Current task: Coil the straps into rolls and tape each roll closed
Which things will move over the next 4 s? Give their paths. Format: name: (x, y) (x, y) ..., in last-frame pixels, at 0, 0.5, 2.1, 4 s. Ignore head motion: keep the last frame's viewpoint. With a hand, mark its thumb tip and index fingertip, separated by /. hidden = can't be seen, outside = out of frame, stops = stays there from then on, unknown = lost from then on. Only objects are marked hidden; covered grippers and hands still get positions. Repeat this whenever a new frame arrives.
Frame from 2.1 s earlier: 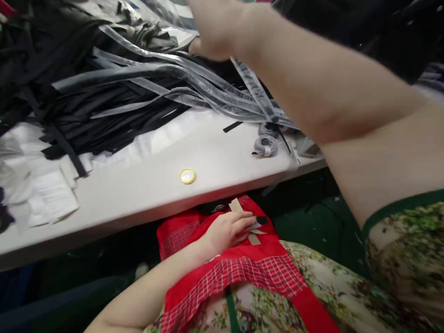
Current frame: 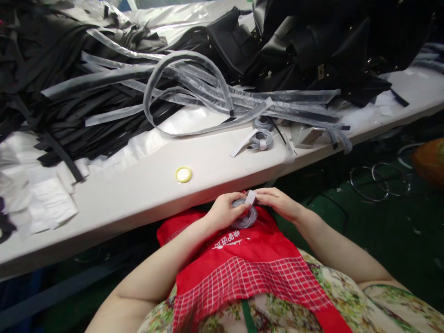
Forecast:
black strap in clear plastic sleeve: (243, 215) (249, 217) (262, 180) (283, 167)
small white paper strip: (250, 198) (252, 209) (260, 181) (278, 172)
left hand: (251, 204)/(251, 201) (255, 215)/(252, 204) (270, 178)/(264, 176) (273, 178)/(276, 166)
right hand: (253, 196)/(246, 198) (254, 207)/(249, 207) (316, 121)/(315, 128) unknown

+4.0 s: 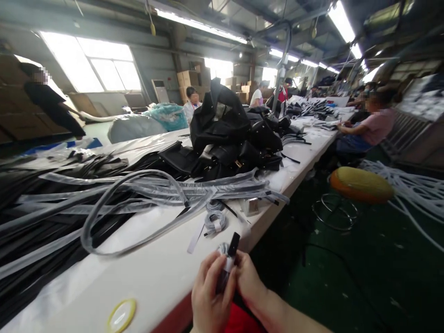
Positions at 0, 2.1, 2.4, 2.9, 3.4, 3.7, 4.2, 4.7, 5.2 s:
black strap in clear plastic sleeve: (227, 260) (229, 212) stops
black strap in clear plastic sleeve: (108, 194) (250, 230) (258, 290) (264, 267) (259, 241) (250, 251) (255, 256) (242, 238) (240, 243)
left hand: (227, 273)/(224, 258) (234, 258)/(225, 273) (236, 310)/outside (224, 288)/(214, 310) (250, 266)/(251, 286) (242, 245)/(254, 262) (244, 247)/(266, 263) (234, 232)/(251, 249) (226, 229)/(248, 256)

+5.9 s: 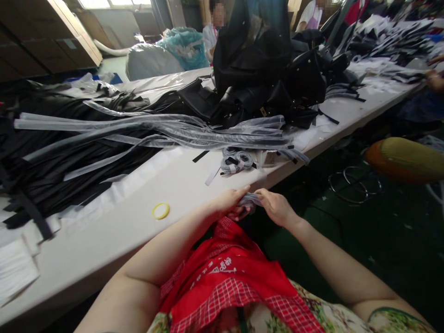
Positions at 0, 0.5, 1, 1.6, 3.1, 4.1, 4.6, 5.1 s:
black strap in clear plastic sleeve: (248, 201) (247, 235) (237, 246) (232, 244) (229, 243) (238, 243) (234, 249) (237, 230)
small white paper strip: (213, 174) (213, 174) (213, 174) (213, 178) (238, 233) (238, 234) (237, 243) (241, 223)
left hand: (251, 186)/(249, 209) (247, 211)/(249, 206) (235, 234)/(237, 243) (231, 231)/(235, 238) (232, 227)/(233, 239) (238, 241)/(235, 245) (244, 254)/(237, 254) (244, 219)/(245, 223)
right hand: (257, 198)/(252, 202) (244, 231)/(242, 230) (227, 198)/(228, 201) (214, 180)/(213, 180) (232, 238)/(231, 237) (238, 233)/(235, 237) (241, 243)/(235, 243) (253, 236)/(240, 225)

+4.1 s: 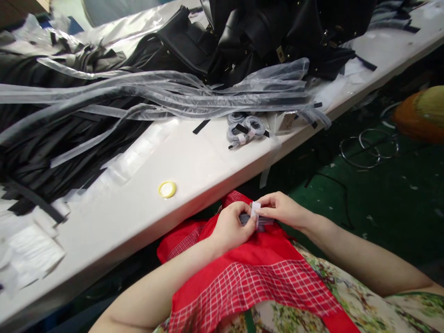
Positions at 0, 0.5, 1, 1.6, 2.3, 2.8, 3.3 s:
black strap in clear plastic sleeve: (255, 219) (251, 225) (254, 207) (247, 191) (253, 177) (253, 168) (256, 172)
small white paper strip: (255, 211) (254, 219) (258, 199) (249, 188) (251, 180) (253, 172) (254, 175)
piece of clear tape: hidden hidden hidden hidden (277, 136) (257, 175) hidden
left hand: (255, 217)/(252, 221) (262, 230)/(254, 228) (262, 195)/(261, 198) (253, 184)/(251, 183) (257, 174)/(252, 173) (256, 171)/(253, 168) (255, 175)/(255, 170)
right hand: (256, 210)/(252, 213) (258, 219)/(251, 219) (272, 212)/(257, 202) unknown

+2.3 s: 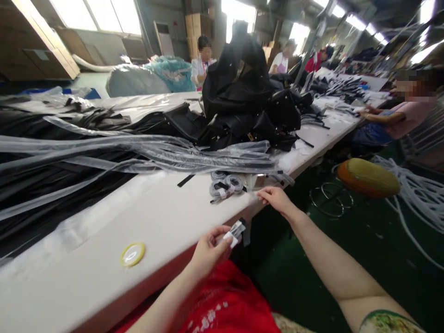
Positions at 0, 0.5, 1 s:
black strap in clear plastic sleeve: (233, 235) (234, 225) (236, 228)
small white paper strip: (231, 239) (233, 229) (234, 232)
piece of clear tape: (254, 192) (237, 232) hidden
right hand: (256, 193)/(258, 198) (237, 232)/(237, 240) (236, 243)/(239, 248)

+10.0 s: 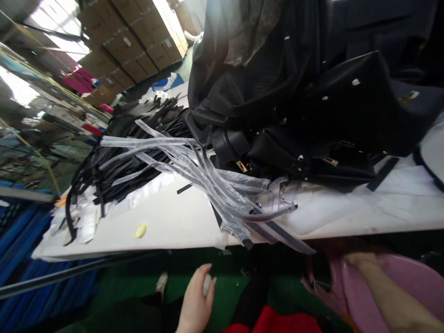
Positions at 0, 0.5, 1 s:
black strap in clear plastic sleeve: (207, 284) (208, 221) hidden
left hand: (217, 282)/(215, 270) (208, 211)/(210, 216) (213, 170)/(218, 178)

